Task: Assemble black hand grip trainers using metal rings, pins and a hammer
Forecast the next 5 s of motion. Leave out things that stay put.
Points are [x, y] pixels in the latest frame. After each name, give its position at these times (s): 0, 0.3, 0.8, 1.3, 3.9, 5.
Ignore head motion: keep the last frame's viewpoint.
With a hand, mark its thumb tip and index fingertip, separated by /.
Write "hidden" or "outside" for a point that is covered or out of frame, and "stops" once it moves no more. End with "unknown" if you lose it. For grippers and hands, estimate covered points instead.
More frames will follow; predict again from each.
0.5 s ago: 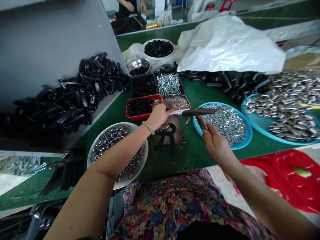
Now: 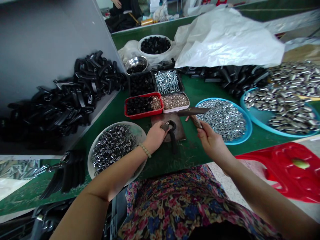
wooden-handled hammer: [200, 127] [196, 130] [191, 133] [225, 121] hidden [228, 131]
black hand grip trainer: [170, 131] [171, 132] [167, 132] [167, 132] [56, 173] hidden
left hand: [169, 129]/[167, 129] [167, 134]/[168, 132] [159, 147]/[161, 139] [151, 96]/[152, 96] [50, 181]/[46, 189] [142, 90]/[146, 88]
right hand: [198, 130]/[195, 122] [194, 132]/[190, 124] [184, 138]/[179, 127] [221, 122]/[222, 113] [159, 88]/[165, 90] [169, 99]/[170, 98]

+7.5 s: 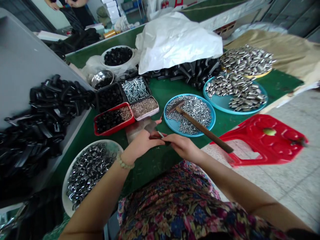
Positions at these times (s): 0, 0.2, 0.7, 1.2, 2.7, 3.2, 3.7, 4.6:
silver bolt: [161, 135] [197, 121] [192, 123] [184, 130] [150, 128] [147, 127] [138, 145] hidden
black adjustment knob: [165, 139] [203, 122] [196, 123] [188, 131] [154, 131] [151, 131] [142, 149] hidden
black slotted grip handle: hidden hidden hidden hidden [54, 99] [74, 113] [125, 146] [131, 142]
left hand: [166, 139]/[164, 123] [183, 128]/[186, 126] [192, 132]/[190, 132] [178, 121]/[180, 117] [77, 102]/[73, 97] [81, 104]/[76, 103] [137, 141]/[134, 135] [137, 145]/[133, 130]
right hand: [172, 143]/[164, 138] [201, 126]/[200, 120] [197, 125]/[197, 120] [189, 132]/[188, 127] [155, 131]/[155, 127] [153, 132]/[150, 129] [147, 150]/[139, 148] [135, 141]/[139, 136]

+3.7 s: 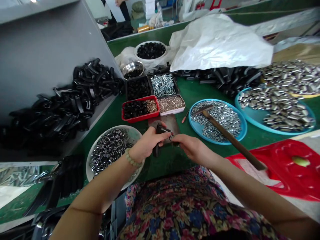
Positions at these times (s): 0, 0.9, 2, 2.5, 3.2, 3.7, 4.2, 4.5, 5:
wooden-handled hammer: [226, 135] [226, 135] [226, 135] [226, 135] [181, 129] [230, 124] stops
metal coil spring: hidden hidden hidden hidden hidden hidden [247, 103] [225, 98] [174, 114]
black slotted grip handle: [158, 135] [161, 133] [165, 133] [165, 132] [164, 133] [163, 122] [159, 121] [159, 124] [159, 127]
left hand: [173, 133]/[166, 127] [167, 137]/[163, 123] [165, 139]/[164, 130] [164, 138]/[163, 130] [164, 139]/[163, 128] [157, 115]/[168, 118] [164, 118]/[154, 113] [158, 113]/[156, 117] [165, 125]/[157, 119]
right hand: [179, 144]/[172, 140] [168, 132]/[170, 130] [167, 124]/[166, 126] [175, 125]/[174, 120] [176, 131]/[171, 124] [229, 107]/[231, 108] [240, 106]/[243, 107] [224, 102]/[225, 100] [176, 117]/[174, 112]

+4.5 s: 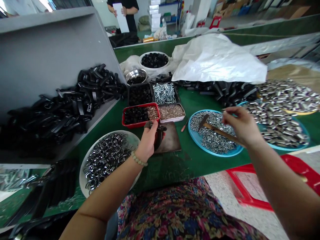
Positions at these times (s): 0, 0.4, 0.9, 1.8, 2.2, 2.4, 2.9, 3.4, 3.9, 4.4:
metal coil spring: [223, 111] [175, 124] [165, 129] [154, 130] [146, 122] [152, 125] [163, 133] [168, 141] [162, 140] [171, 140]
black slotted grip handle: [159, 133] [159, 135] [158, 135] [153, 134] [154, 134] [158, 141] [162, 153] [159, 164] [154, 143] [161, 146]
black curved grip handle: hidden hidden hidden hidden [181, 83] [202, 104] [181, 139] [191, 164] [168, 137] [159, 137]
left hand: [159, 122]/[156, 125] [165, 133]/[157, 127] [166, 136]/[159, 123] [157, 135]/[155, 132] [150, 124]/[152, 124] [155, 126]/[156, 129] [166, 137]/[166, 140] [170, 148]/[166, 147] [159, 144]/[159, 136] [148, 112]/[148, 113]
right hand: [222, 115]/[223, 113] [176, 127]/[174, 122] [165, 126]/[169, 128] [176, 86]/[178, 82] [181, 88]/[181, 87] [204, 95]/[201, 96] [187, 128]/[178, 131] [168, 135]/[176, 145] [158, 116]/[155, 123] [154, 110]/[154, 109]

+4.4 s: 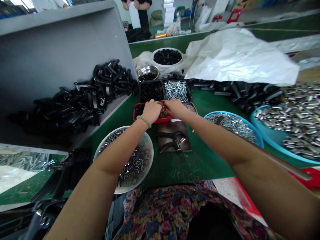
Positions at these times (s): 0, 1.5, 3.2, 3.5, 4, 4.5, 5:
black slotted grip handle: [171, 145] [175, 145] [180, 145] [181, 146] [181, 146] [181, 148] [181, 150]
black curved grip handle: [170, 135] [179, 134] [173, 143] [172, 143] [172, 143] [173, 144] hidden
left hand: [160, 109]/[159, 111] [172, 136]/[174, 133] [173, 142]/[172, 147] [181, 111]/[178, 112] [181, 107]/[182, 108] [177, 137]/[177, 138] [176, 142]/[174, 143]
right hand: [166, 108]/[165, 107] [194, 139]/[189, 130] [190, 112]/[191, 111] [185, 108]/[185, 108] [186, 108]/[185, 107] [187, 119]/[186, 119] [182, 131]/[182, 133]

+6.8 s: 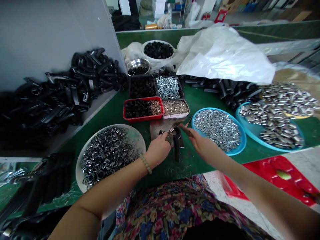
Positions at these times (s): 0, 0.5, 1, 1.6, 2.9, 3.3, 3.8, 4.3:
wooden-handled hammer: [191, 135] [203, 141] [210, 138] [208, 141] [230, 145] stops
metal coil spring: [171, 131] [173, 131] [176, 128] [174, 130] [173, 129] [178, 129] [177, 131] [159, 134]
black slotted grip handle: [177, 143] [176, 143] [179, 142] [177, 145] [176, 141] [178, 144] [179, 147] [167, 146]
black curved grip handle: hidden [166, 141] [166, 141] [166, 141] [166, 141] [191, 145] [189, 148] [176, 140]
left hand: [170, 145]/[172, 140] [173, 105]/[172, 108] [175, 129]/[174, 128] [173, 139]/[171, 139] [148, 112]/[150, 109] [165, 136]/[164, 132] [168, 142]/[167, 138] [164, 159]/[164, 156]
right hand: [193, 138]/[188, 128] [199, 144]/[194, 132] [205, 140]/[202, 132] [204, 143]/[200, 134] [188, 140]/[193, 138] [192, 140]/[190, 145] [190, 141]/[195, 158] [167, 151]/[166, 145]

